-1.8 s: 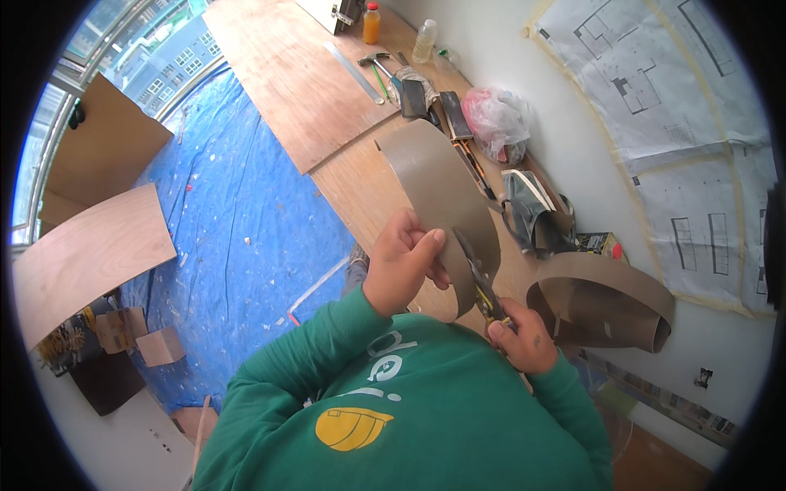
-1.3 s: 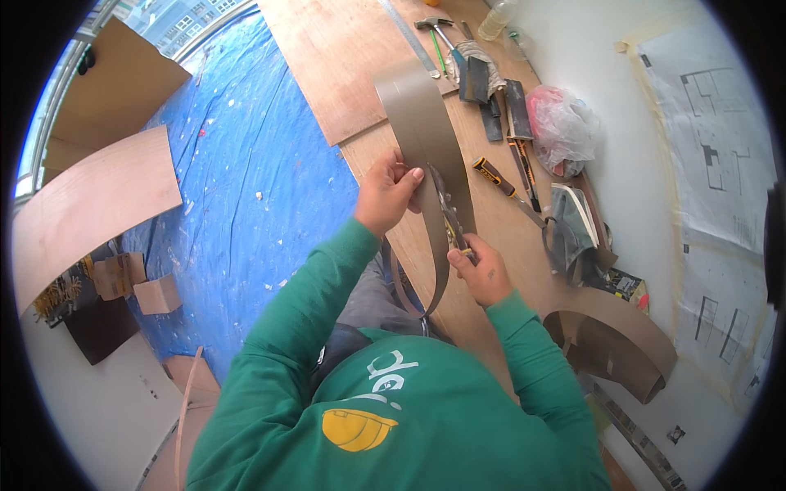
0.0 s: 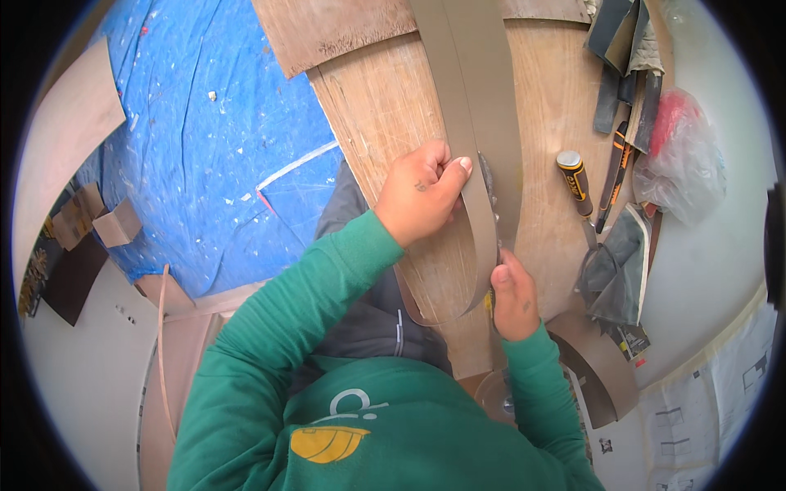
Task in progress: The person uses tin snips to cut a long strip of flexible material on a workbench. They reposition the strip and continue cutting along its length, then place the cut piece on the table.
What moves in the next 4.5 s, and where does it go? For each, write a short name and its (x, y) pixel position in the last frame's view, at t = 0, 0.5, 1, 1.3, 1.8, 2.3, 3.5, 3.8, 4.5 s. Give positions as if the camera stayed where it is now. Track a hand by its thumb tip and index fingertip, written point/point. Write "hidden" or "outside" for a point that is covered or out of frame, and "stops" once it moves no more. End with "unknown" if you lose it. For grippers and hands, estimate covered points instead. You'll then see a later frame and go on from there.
right hand: (495, 265)/(483, 254) (501, 260)/(487, 254) (503, 261)/(483, 251) (504, 262)/(484, 254) (503, 265)/(488, 269) (498, 264)/(484, 262) (501, 258)/(486, 264) (500, 257)/(485, 262) (501, 249)/(485, 249)

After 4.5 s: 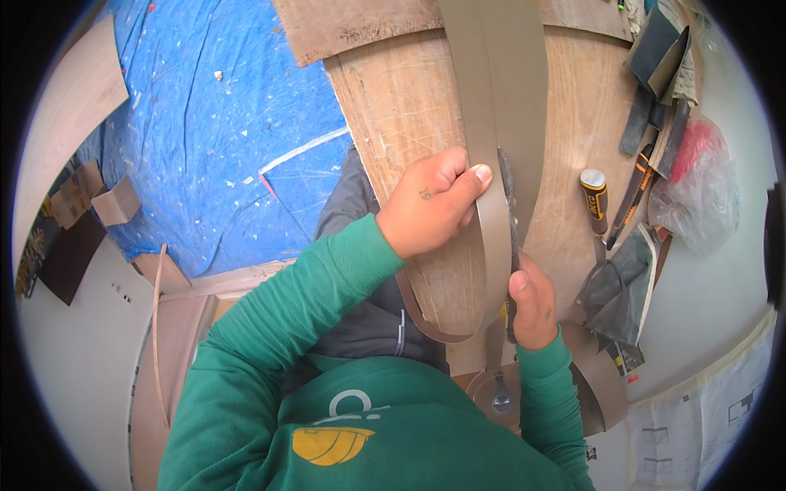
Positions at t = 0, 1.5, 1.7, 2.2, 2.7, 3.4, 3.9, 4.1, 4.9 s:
long taupe laminate strip: (501, 142) (499, 137) (500, 136) (498, 138) (496, 135) (493, 133) stops
yellow-handled tin snips: (513, 226) (516, 226) (516, 224) (516, 223) (516, 216) (514, 217) (512, 214) (513, 214) (514, 204)
left hand: (485, 168)/(470, 195) (478, 146)/(466, 175) (477, 149)/(460, 181) (478, 150)/(461, 182) (479, 154)/(458, 185) (469, 126)/(459, 157) stops
right hand: (515, 271)/(497, 265) (518, 273)/(501, 275) (518, 272)/(501, 267) (517, 270)/(500, 273) (519, 263)/(497, 256) (516, 268)/(496, 258) (515, 264)/(497, 268) (516, 262)/(498, 266) (516, 255)/(496, 249)

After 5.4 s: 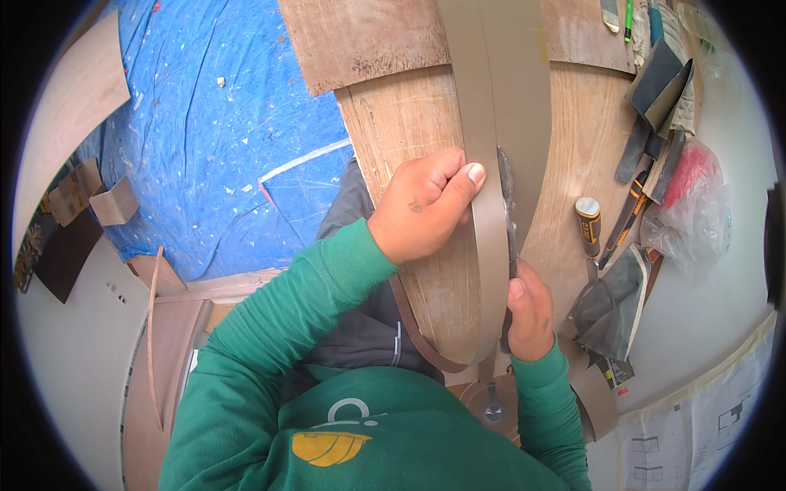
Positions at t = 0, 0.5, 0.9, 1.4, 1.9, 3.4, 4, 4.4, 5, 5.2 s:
yellow-handled tin snips: (512, 227) (515, 228) (510, 230) (509, 232) (511, 227) (512, 214) (513, 214) (514, 214) (516, 209) (516, 206)
left hand: (477, 169)/(458, 200) (473, 145)/(461, 180) (467, 130)/(457, 161) (467, 129)/(456, 162) (470, 133)/(457, 166) (473, 144)/(453, 175) (471, 118)/(457, 148) (471, 118)/(459, 149) (471, 122)/(464, 151) (472, 124)/(464, 153)
right hand: (514, 277)/(493, 269) (513, 278)/(496, 281) (511, 282)/(494, 269) (511, 283)/(493, 280) (518, 279)/(491, 275) (512, 269)/(496, 267) (511, 269)/(494, 264) (518, 269)/(492, 267) (521, 263)/(492, 266) (520, 260)/(493, 259)

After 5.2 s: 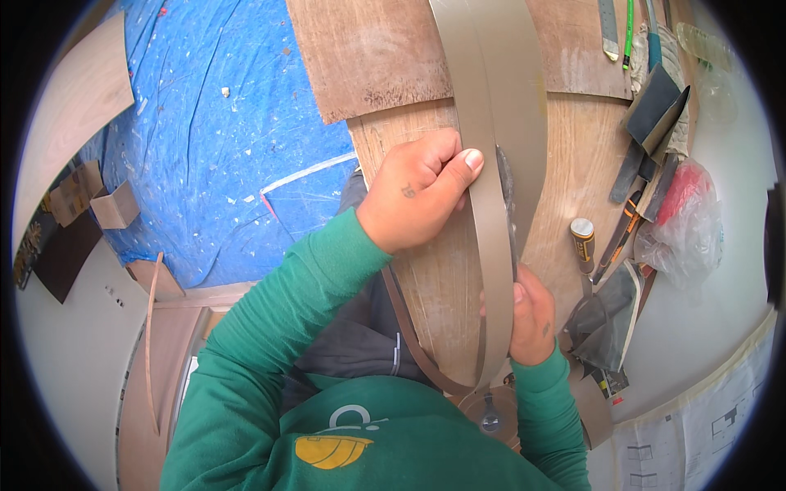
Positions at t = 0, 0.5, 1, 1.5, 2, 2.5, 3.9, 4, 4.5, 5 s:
left hand: (475, 154)/(466, 181) (472, 154)/(461, 179) (468, 149)/(452, 171) (469, 147)/(459, 168) (472, 149)/(464, 169) (472, 152)/(468, 169) (468, 148)/(464, 169) (469, 146)/(464, 169) (463, 141)/(459, 165) (466, 141)/(466, 159)

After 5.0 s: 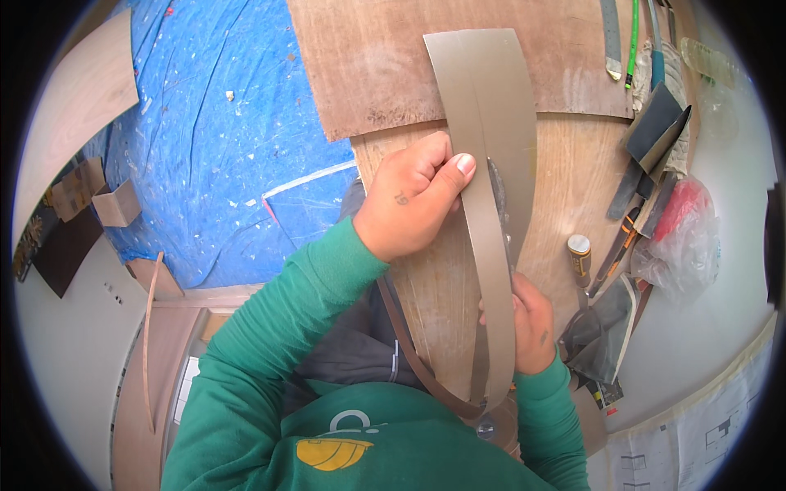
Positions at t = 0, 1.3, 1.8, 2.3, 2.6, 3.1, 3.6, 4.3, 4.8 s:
long taupe laminate strip: (481, 218) (483, 227) (483, 226) (484, 227) (484, 227) (483, 229) (485, 227) (486, 229) (488, 236)
left hand: (467, 160)/(467, 177) (467, 168)/(471, 183) (465, 156)/(457, 180) (464, 158)/(451, 181) (464, 158)/(453, 180) (465, 156)/(458, 179) (467, 157)/(460, 180) (467, 161)/(463, 180) (465, 150)/(456, 174)

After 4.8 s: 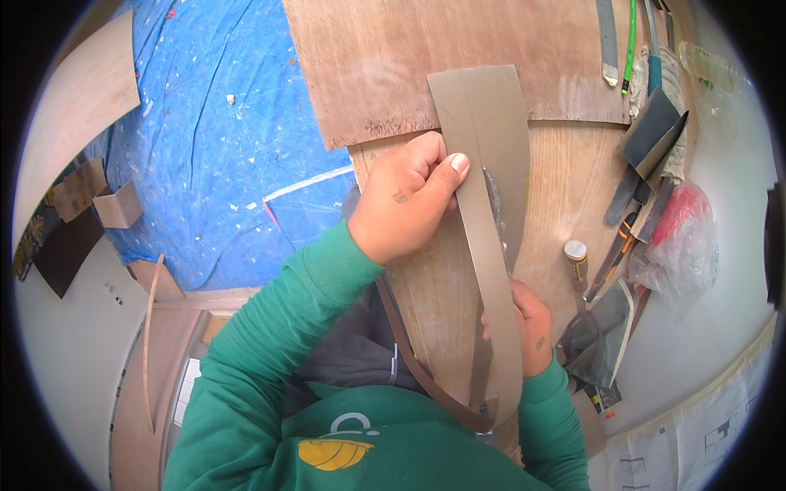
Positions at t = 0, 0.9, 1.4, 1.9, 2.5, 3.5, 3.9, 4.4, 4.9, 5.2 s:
long taupe laminate strip: (483, 243) (483, 244) (484, 245) (483, 246) (484, 247) (487, 253) (483, 256) (480, 257) stops
yellow-handled tin snips: (504, 247) (501, 238) (502, 233) (501, 241) (502, 235) (501, 230) (498, 242) stops
right hand: (503, 300)/(487, 290) (503, 292)/(483, 287) (505, 284)/(484, 282) (504, 295)/(479, 288) (501, 287)/(482, 287) (499, 284)/(483, 282) (491, 299)/(481, 292) (490, 293)/(481, 284) stops

